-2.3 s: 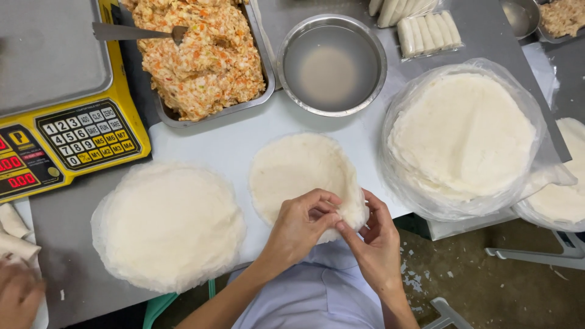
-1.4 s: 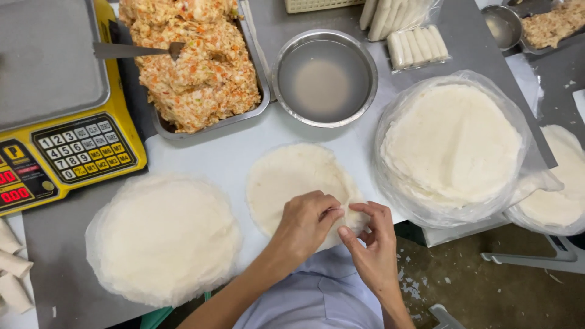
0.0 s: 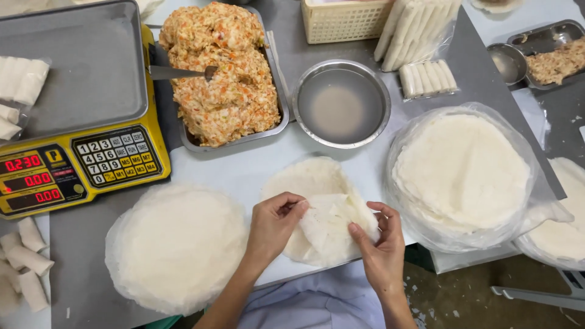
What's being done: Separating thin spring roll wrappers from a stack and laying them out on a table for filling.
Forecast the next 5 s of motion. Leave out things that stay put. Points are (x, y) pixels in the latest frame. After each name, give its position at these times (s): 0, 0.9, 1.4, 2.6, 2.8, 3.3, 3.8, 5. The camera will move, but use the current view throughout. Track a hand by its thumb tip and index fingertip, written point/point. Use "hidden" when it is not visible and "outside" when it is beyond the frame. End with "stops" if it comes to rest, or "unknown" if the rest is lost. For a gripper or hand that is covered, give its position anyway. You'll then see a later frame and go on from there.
small stack of round spring roll wrappers: (313, 206) (310, 209) (310, 210) (311, 218) (311, 218) (311, 218) (311, 218) (336, 210)
thin round spring roll wrapper: (327, 219) (326, 214) (327, 209) (308, 217) (306, 217) (135, 195) (178, 245) (170, 252)
thin round spring roll wrapper: hidden hidden hidden hidden hidden hidden (312, 218) (312, 204)
left hand: (311, 207)/(312, 212) (327, 214)/(322, 215) (332, 208)/(323, 204) (310, 196)/(305, 197) (305, 190)/(305, 199) (69, 165)/(84, 175) (212, 262)/(211, 245) (270, 223)/(264, 220)
right hand: (351, 224)/(368, 205) (347, 222)/(354, 227) (352, 221)/(357, 223) (337, 239)/(345, 226) (315, 247)/(323, 214) (312, 252)/(315, 217) (351, 235)/(365, 206) (370, 220)/(369, 210)

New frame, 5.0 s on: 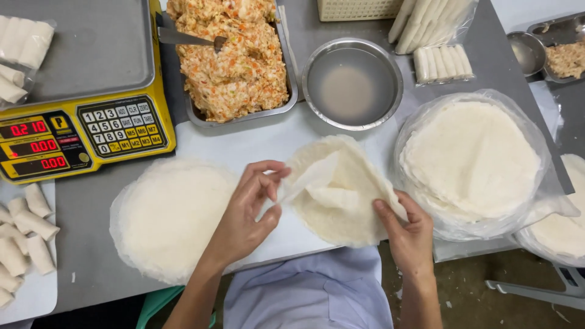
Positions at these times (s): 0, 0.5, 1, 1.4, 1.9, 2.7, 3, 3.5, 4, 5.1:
small stack of round spring roll wrappers: (343, 192) (359, 198) (383, 209) (377, 203) (344, 195) (344, 195) (344, 195) (344, 195) (300, 191) (310, 201)
thin round spring roll wrapper: (320, 185) (318, 178) (311, 196) (290, 186) (213, 235) (183, 218) (177, 215) (190, 217) stops
thin round spring roll wrapper: hidden hidden hidden hidden hidden hidden hidden (345, 194) (301, 190) (330, 212)
left hand: (278, 199)/(272, 196) (314, 181)/(303, 152) (314, 176)/(309, 169) (278, 159)/(279, 163) (240, 223)/(242, 218) (130, 269)/(149, 253) (257, 234)/(246, 199) (332, 229)/(339, 235) (333, 232)/(326, 213) (310, 211)/(313, 217)
right hand: (377, 203)/(377, 194) (389, 213)/(391, 198) (415, 219)/(419, 204) (414, 213)/(419, 192) (290, 232)/(302, 157) (216, 263)/(204, 266) (297, 243)/(288, 235) (387, 221)/(396, 201) (347, 216)/(343, 212) (345, 218)/(349, 208)

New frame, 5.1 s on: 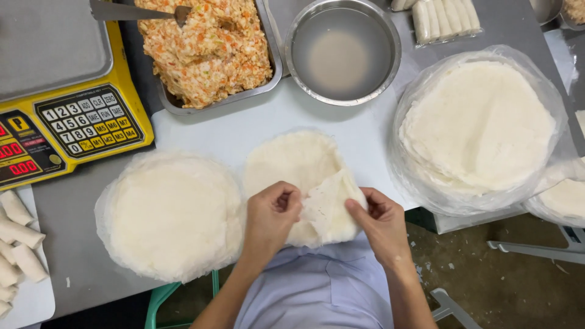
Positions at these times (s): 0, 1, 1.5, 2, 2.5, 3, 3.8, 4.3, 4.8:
small stack of round spring roll wrappers: (302, 186) (334, 194) (310, 189) (313, 188) (302, 185) (310, 190) (298, 185) (300, 185) (305, 185)
thin round spring roll wrapper: (322, 199) (296, 191) (137, 209) (162, 221) (167, 220) (163, 220) (160, 225) stops
left hand: (301, 198)/(305, 204) (283, 170)/(278, 167) (79, 156)/(95, 161) (207, 229)/(207, 216) (342, 235)/(335, 221) (186, 240)/(197, 221) (336, 233)/(329, 218) (335, 232)/(333, 230) (324, 227)/(337, 218)
right hand: (340, 202)/(344, 190) (374, 188)/(371, 191) (360, 182)/(357, 186) (366, 201)/(362, 196) (355, 211)/(354, 203) (361, 206)/(362, 198) (349, 216)/(347, 205) (352, 217)/(350, 204) (336, 234)/(353, 195)

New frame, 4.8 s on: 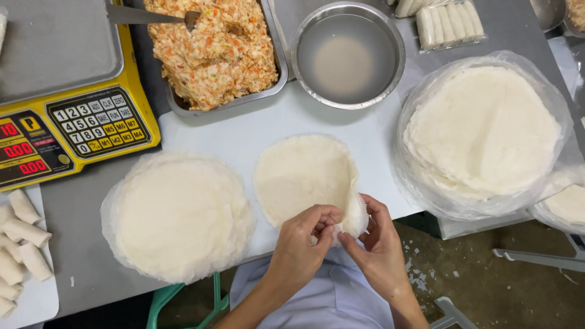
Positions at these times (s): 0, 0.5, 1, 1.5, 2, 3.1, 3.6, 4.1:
small stack of round spring roll wrappers: (307, 186) (307, 185) (296, 198) (317, 196) (299, 197) (290, 197) (296, 194) (313, 203)
thin round spring roll wrapper: (307, 186) (313, 190) (325, 199) (237, 185) (51, 221) (171, 219) stops
thin round spring roll wrapper: hidden hidden hidden hidden hidden (287, 199) (309, 203) (296, 200)
left hand: (326, 227)/(339, 218) (326, 210)/(330, 186) (336, 191)/(328, 180) (191, 148)/(193, 161) (125, 181)/(121, 171) (322, 228)/(323, 236) (317, 216)/(310, 214) (287, 191)/(286, 190)
right hand: (338, 234)/(355, 196) (350, 224)/(359, 193) (356, 191)/(358, 184) (377, 189)/(370, 195) (354, 198)/(347, 192) (339, 226)/(338, 225) (336, 222)/(343, 205) (347, 216)/(350, 206)

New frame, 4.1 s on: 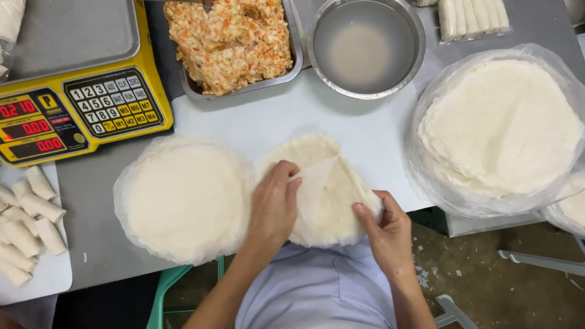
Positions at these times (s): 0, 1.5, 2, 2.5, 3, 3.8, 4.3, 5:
small stack of round spring roll wrappers: (324, 192) (315, 189) (303, 187) (300, 185) (302, 188) (308, 188) (316, 190) (332, 199)
thin round spring roll wrapper: (309, 187) (177, 201) (183, 200) stops
thin round spring roll wrapper: hidden hidden hidden hidden (301, 188) (316, 193) (319, 193) (302, 190)
left hand: (299, 178)/(298, 178) (234, 215)/(222, 211) (333, 220)/(340, 208) (342, 217)/(341, 216) (335, 215)/(331, 227) (334, 212)/(323, 224) (325, 199)/(325, 186) (296, 170)/(295, 183)
right hand: (358, 206)/(362, 197) (361, 199)/(363, 201) (354, 209)/(350, 212) (347, 213)/(345, 212) (347, 216)/(347, 213) (360, 218)/(358, 218) (366, 221)/(363, 218) (374, 200)/(373, 199)

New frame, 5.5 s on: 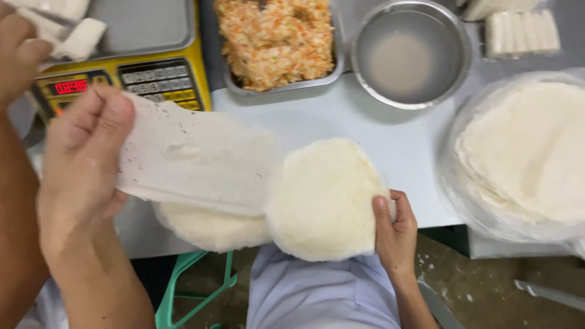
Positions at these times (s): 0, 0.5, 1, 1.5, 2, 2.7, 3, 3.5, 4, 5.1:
small stack of round spring roll wrappers: (327, 199) (332, 197) (327, 192) (328, 194) (329, 194) (334, 196) (333, 197) (331, 197) (335, 196) (343, 199)
thin round spring roll wrapper: (197, 160) (213, 187) stops
left hand: (127, 100)/(132, 113) (265, 200)/(255, 184) (370, 237)/(368, 223) (363, 226)/(366, 229) (369, 231)/(366, 239) (374, 238)/(370, 244) (380, 242)/(371, 242) (371, 231)/(367, 237) (369, 237)/(371, 242) (357, 236)/(358, 238)
right hand: (385, 198)/(380, 202) (390, 214)/(378, 207) (379, 226)/(378, 221) (378, 224)/(378, 221) (381, 225)/(381, 220) (384, 227)/(388, 214) (387, 226)/(385, 228) (378, 229)/(378, 229) (386, 224)/(384, 230) (389, 229)/(397, 227)

